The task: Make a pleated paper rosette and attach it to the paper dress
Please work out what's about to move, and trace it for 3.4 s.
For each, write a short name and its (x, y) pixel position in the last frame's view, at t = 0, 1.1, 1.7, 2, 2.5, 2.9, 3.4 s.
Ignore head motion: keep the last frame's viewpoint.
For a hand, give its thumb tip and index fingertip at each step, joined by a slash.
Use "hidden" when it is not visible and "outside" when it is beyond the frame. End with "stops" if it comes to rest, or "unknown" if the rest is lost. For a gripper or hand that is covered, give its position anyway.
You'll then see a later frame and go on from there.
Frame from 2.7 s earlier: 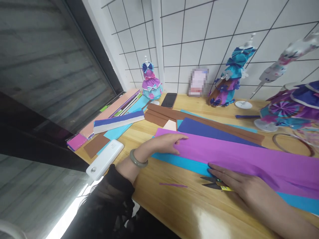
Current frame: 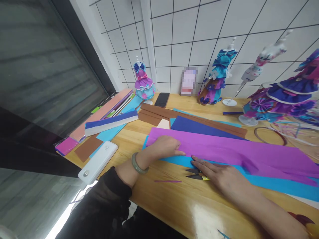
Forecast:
black and yellow thread snips: (200, 175) hidden (210, 174) (210, 174) (211, 175) (213, 176) (248, 152)
long magenta paper sheet: (227, 151) (214, 148) (214, 149) (224, 150) (230, 150) stops
left hand: (187, 156)/(173, 151) (149, 150)/(143, 145) (147, 141)/(144, 136) (187, 148)/(188, 147) (192, 154)/(192, 157) (214, 157)/(211, 149) (211, 151)/(208, 151)

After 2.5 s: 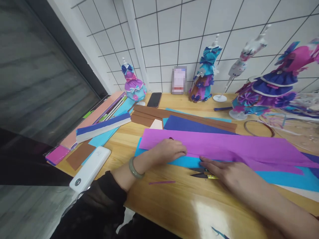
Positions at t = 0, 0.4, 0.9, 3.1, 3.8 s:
black and yellow thread snips: (204, 173) (205, 174) (237, 147) (212, 157) (211, 157)
left hand: (184, 154)/(185, 156) (206, 155)/(203, 146) (202, 148)/(200, 149) (201, 152)/(205, 143) (201, 153)/(205, 144)

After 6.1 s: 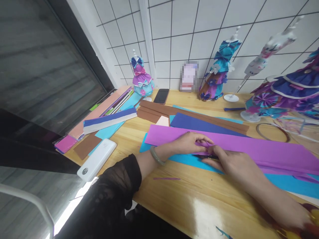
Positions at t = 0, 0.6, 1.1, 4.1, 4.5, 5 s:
black and yellow thread snips: (210, 157) (208, 157) (206, 157) (200, 155) stops
left hand: (211, 153)/(214, 145) (196, 146)/(199, 141) (189, 152)/(193, 148) (184, 149)/(193, 147) (186, 149)/(195, 142) (188, 148)/(187, 145)
right hand: (206, 161)/(209, 152) (205, 162)/(211, 155) (204, 162)/(209, 153) (198, 160)/(200, 152) (199, 160)/(202, 152) unknown

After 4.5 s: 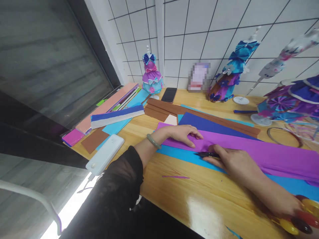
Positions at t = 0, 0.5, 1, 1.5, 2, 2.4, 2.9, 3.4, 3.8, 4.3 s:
black and yellow thread snips: (209, 155) (207, 154) (205, 154) (206, 153) (203, 153) (203, 152) (202, 152) (200, 152) stops
left hand: (195, 148)/(204, 142) (197, 147)/(195, 145) (197, 147)/(195, 146) (198, 148)/(195, 145) (198, 147)/(196, 145) (197, 146)/(196, 145) (195, 145)/(193, 142) (188, 145)/(185, 141) stops

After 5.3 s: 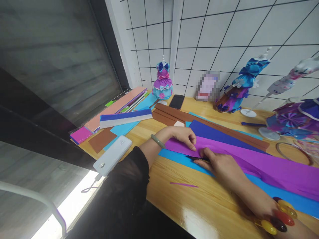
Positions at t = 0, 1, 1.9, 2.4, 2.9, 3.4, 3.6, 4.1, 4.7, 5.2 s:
black and yellow thread snips: (201, 159) (198, 157) (197, 157) (193, 155) (192, 155) (193, 155) (193, 155) (191, 155) stops
long magenta paper sheet: (240, 157) (238, 157) (237, 156) (234, 156) stops
left hand: (195, 152)/(192, 149) (192, 153)/(195, 148) (182, 150)/(184, 144) (180, 150)/(187, 145) stops
right hand: (197, 161)/(202, 158) (193, 160)/(198, 156) (192, 160)/(198, 156) (189, 159)/(195, 154) (188, 158)/(195, 154) (189, 158)/(195, 155) (188, 158)/(195, 156) (187, 158)/(193, 154) stops

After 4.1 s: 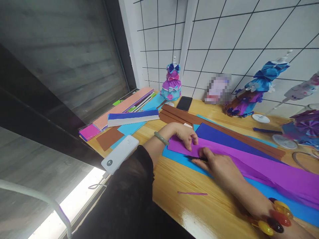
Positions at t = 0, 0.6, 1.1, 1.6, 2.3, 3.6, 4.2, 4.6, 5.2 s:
black and yellow thread snips: (199, 158) (199, 158) (197, 157) (197, 157) (197, 157) (192, 156) (192, 157) (191, 156) (189, 155)
long magenta paper sheet: (245, 162) (244, 162) (244, 162) (244, 162) (243, 162) (241, 162) (238, 161) (236, 161) (235, 160)
right hand: (195, 161)/(201, 158) (194, 161)/(200, 157) (193, 161)/(199, 157) (193, 161)/(199, 158) (191, 160)/(199, 156) (187, 158)/(193, 152) (187, 159)/(194, 155) (188, 159)/(194, 155) (184, 156)/(191, 152)

